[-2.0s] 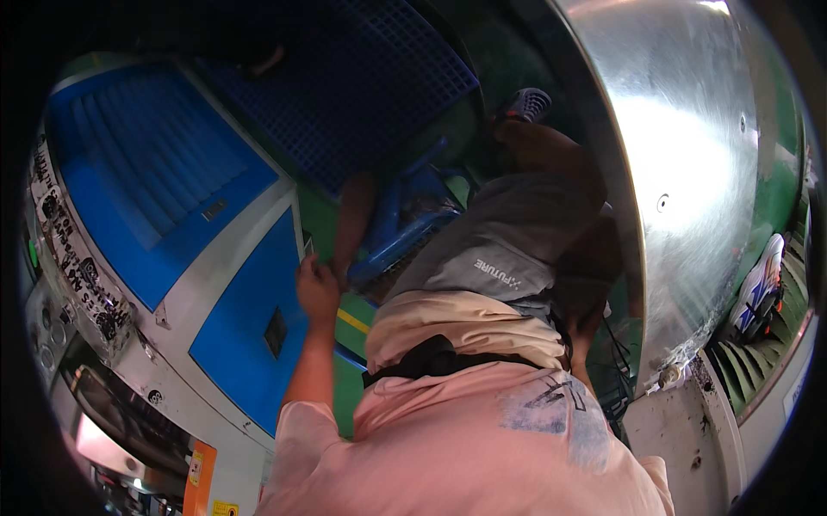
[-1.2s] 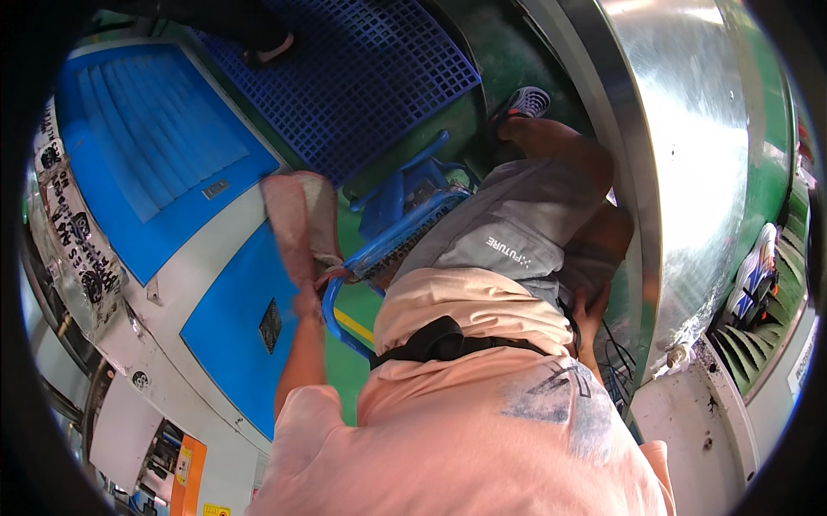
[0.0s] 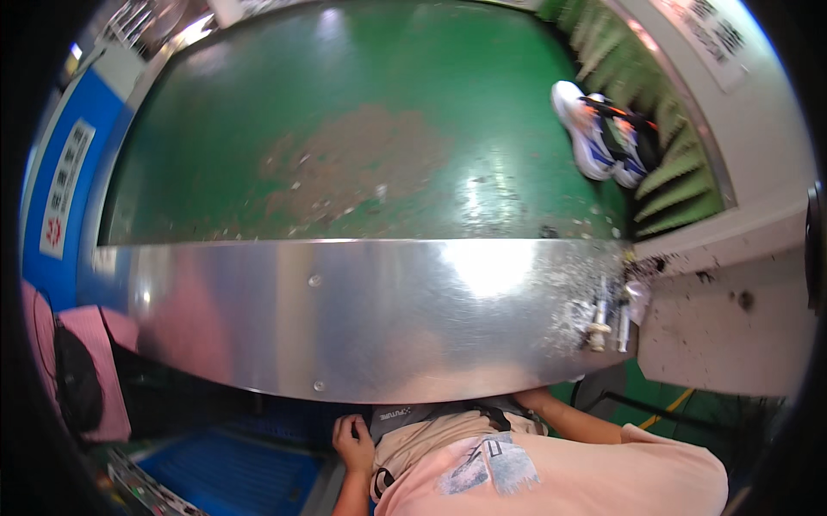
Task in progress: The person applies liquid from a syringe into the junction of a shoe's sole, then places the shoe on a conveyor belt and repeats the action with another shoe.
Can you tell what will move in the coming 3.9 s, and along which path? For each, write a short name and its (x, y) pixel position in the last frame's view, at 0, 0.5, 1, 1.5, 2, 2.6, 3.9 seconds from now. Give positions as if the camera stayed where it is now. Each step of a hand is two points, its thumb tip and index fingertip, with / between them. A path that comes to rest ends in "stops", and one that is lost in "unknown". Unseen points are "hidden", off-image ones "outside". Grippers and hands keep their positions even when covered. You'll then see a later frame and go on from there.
syringe with tape-wrapped grip: (598, 322) (598, 322) (556, 217) (543, 231) (523, 267) stops
plain clear syringe: (624, 322) (624, 322) (624, 322) (624, 322) (559, 228) (525, 218) (537, 245)
left hand: (357, 422)/(359, 422) (336, 358)/(338, 357) (365, 302)/(366, 300) (371, 223)/(372, 213) (327, 230)/(328, 220) (306, 206)/(305, 196) (330, 234)/(330, 225)
right hand: (506, 366)/(506, 358) (540, 269)/(561, 242) (559, 228)/(573, 200) (525, 247)/(533, 226) (571, 261)/(581, 237) (544, 255)/(552, 239) (550, 263)/(558, 258)

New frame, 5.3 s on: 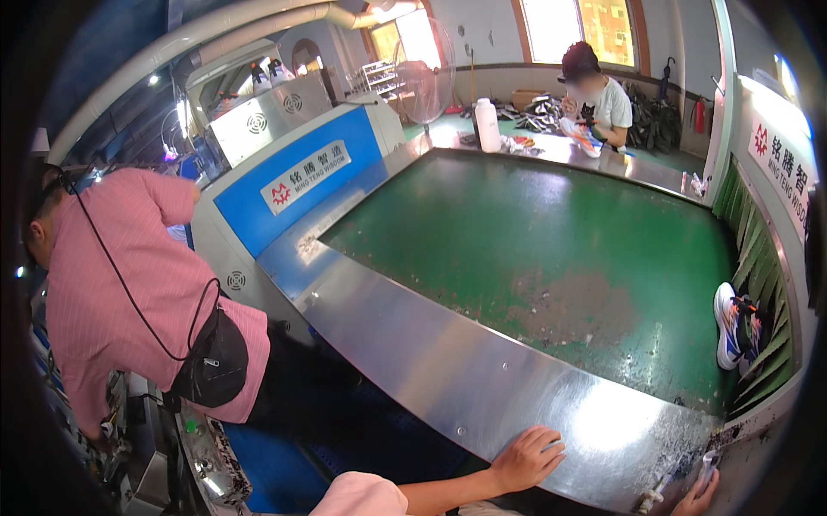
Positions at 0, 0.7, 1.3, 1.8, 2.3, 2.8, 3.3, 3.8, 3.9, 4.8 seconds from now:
plain clear syringe: (707, 470) (710, 447) outside hidden hidden outside outside outside stops
left hand: (561, 450)/(561, 440) (573, 419)/(573, 412) (502, 486)/(505, 481) (618, 471)/(641, 445) (730, 472)/(771, 369) unknown
right hand: (700, 456)/(715, 442) (678, 400)/(691, 383) outside outside outside outside stops

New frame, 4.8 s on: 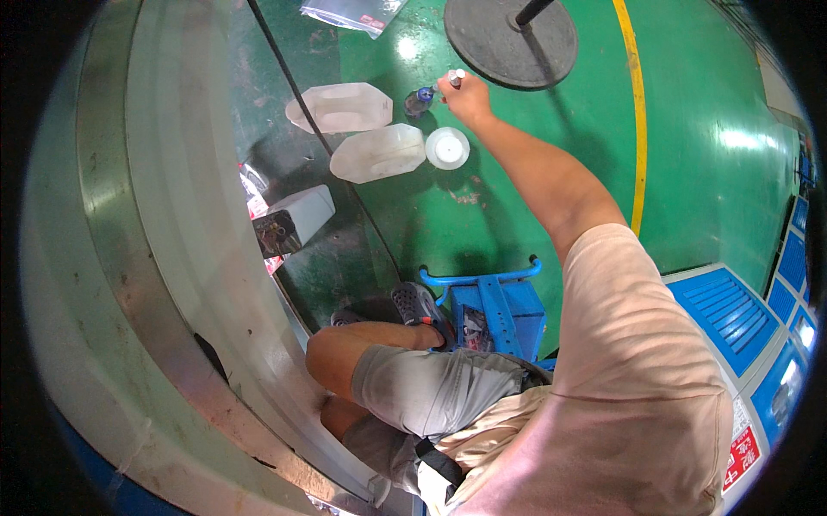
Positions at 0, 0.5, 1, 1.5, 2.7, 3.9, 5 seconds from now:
syringe with tape-wrapped grip: hidden hidden hidden hidden hidden (378, 255) (322, 203)
plain clear syringe: (451, 81) (439, 80) (446, 83) (456, 109) (385, 335) hidden hidden
white, orange and blue sneaker: hidden hidden hidden hidden outside (312, 453) (338, 451)
right hand: (438, 77)/(442, 83) (429, 84)/(438, 80) (432, 94)/(445, 78) (449, 109)/(468, 81) (405, 233)/(397, 223) (395, 359)/(341, 344) (275, 331)/(270, 308)

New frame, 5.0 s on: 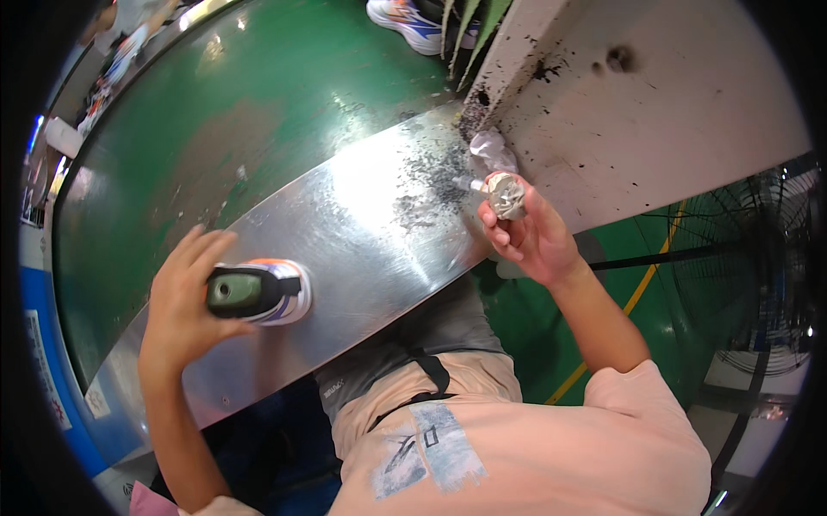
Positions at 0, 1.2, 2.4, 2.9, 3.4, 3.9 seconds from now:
syringe with tape-wrapped grip: (499, 193) (181, 292) (276, 304) (395, 314) (408, 303) (357, 313)
white, orange and blue sneaker: (256, 292) (191, 358) (183, 353) (219, 332) (248, 334) (247, 322)
left hand: (242, 332)/(218, 245) (344, 384)/(343, 364) (341, 388)/(342, 368) (322, 373)/(323, 354) (284, 389)/(265, 353) (244, 358)/(230, 281)
right hand: (526, 178)/(490, 171) (142, 202)/(167, 288) (263, 261)/(291, 295) (475, 276)/(400, 310) (500, 246)/(401, 309) (434, 281)/(346, 307)

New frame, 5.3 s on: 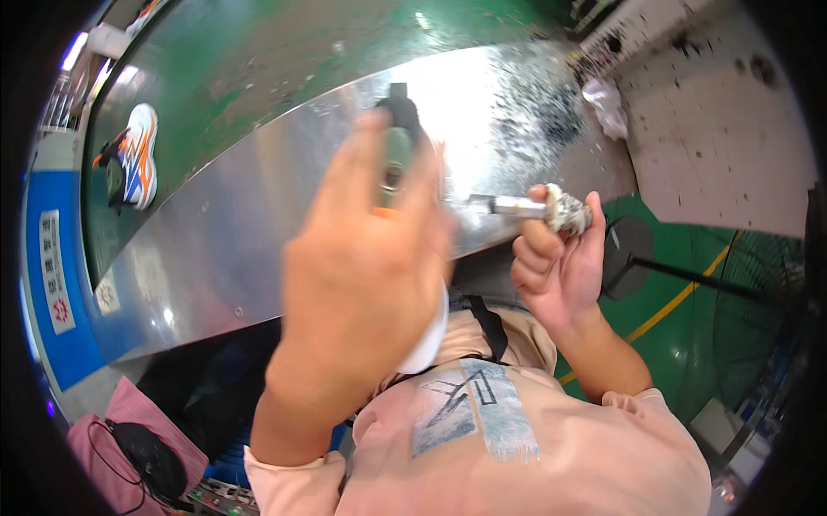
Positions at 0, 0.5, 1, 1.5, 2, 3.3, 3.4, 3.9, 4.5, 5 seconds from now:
syringe with tape-wrapped grip: (532, 209) (450, 191) (667, 233) (606, 255) (593, 280) (532, 166) (516, 162) (535, 169) (577, 131) (584, 120)
white, orange and blue sneaker: (407, 219) (402, 284) (513, 296) (377, 300) (369, 287) (331, 62) outside outside stops
white, orange and blue sneaker: (132, 157) (132, 157) (132, 157) (132, 157) (132, 157) (132, 157) (132, 157) (132, 157) (220, 166) (389, 106)
left hand: (428, 215)/(416, 146) (437, 332)/(443, 331) (542, 365)/(548, 367) (369, 360)/(362, 364) (349, 349)/(289, 336) (304, 49)/(290, 29) (370, 1)/outside (254, 105)/(215, 86) (223, 160)/(223, 158) (441, 184)/(383, 162)
right hand: (596, 188)/(536, 193) (485, 52)/(444, 185) (774, 160)/(651, 235) (750, 221)/(597, 257) (712, 269)/(574, 274) (516, 214)/(524, 161) (502, 200)/(514, 154) (522, 198)/(531, 160) (567, 144)/(567, 119) (568, 135)/(568, 110)

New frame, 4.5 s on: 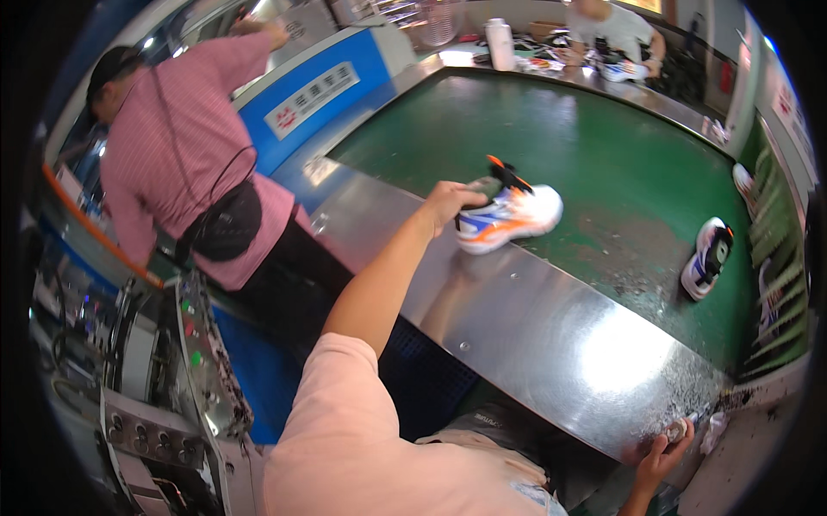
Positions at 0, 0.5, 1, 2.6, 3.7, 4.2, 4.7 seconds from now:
syringe with tape-wrapped grip: (680, 427) (692, 422) (723, 434) (729, 374) (624, 457) (657, 450) (682, 423)
white, orange and blue sneaker: (508, 213) (623, 304) (752, 405) (650, 440) (569, 360) (651, 371) (713, 374)
left hand: (482, 197)/(481, 195) (577, 375)/(565, 323) (596, 384)/(639, 351) (665, 506)/(677, 494) (536, 414)/(553, 387) (574, 393)/(610, 347) (619, 344)/(648, 289)
right hand: (664, 430)/(683, 413) (673, 423)/(690, 405) (744, 434)/(728, 421) (791, 316)/(723, 355) (697, 460)/(621, 435) (703, 475)/(644, 442) (709, 463)/(661, 411)

